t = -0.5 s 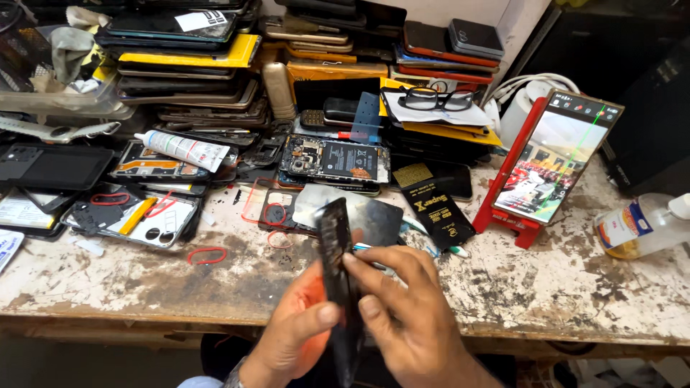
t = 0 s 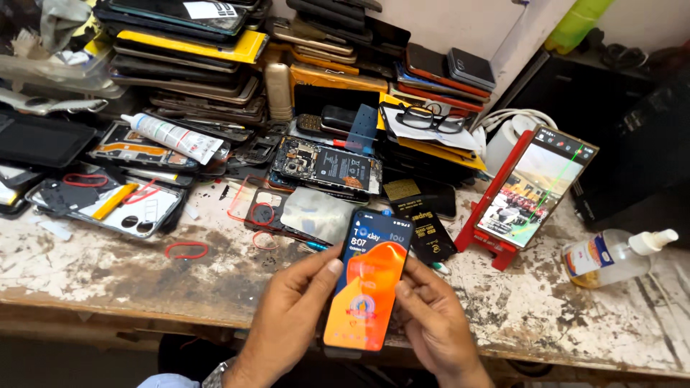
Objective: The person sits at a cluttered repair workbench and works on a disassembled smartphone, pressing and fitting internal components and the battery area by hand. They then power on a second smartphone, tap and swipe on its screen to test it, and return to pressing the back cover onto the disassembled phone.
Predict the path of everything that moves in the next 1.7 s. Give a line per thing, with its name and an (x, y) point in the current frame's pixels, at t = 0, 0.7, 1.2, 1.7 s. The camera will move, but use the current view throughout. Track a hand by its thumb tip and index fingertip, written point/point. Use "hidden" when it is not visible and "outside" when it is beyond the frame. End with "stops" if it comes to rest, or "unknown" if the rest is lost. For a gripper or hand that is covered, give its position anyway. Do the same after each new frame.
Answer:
black smartphone with orange wallpaper: (368, 280) (376, 291) (383, 292) (371, 277)
left hand: (337, 266)/(351, 246) (364, 280)/(368, 257) (376, 297)/(375, 265) (342, 277)/(335, 231)

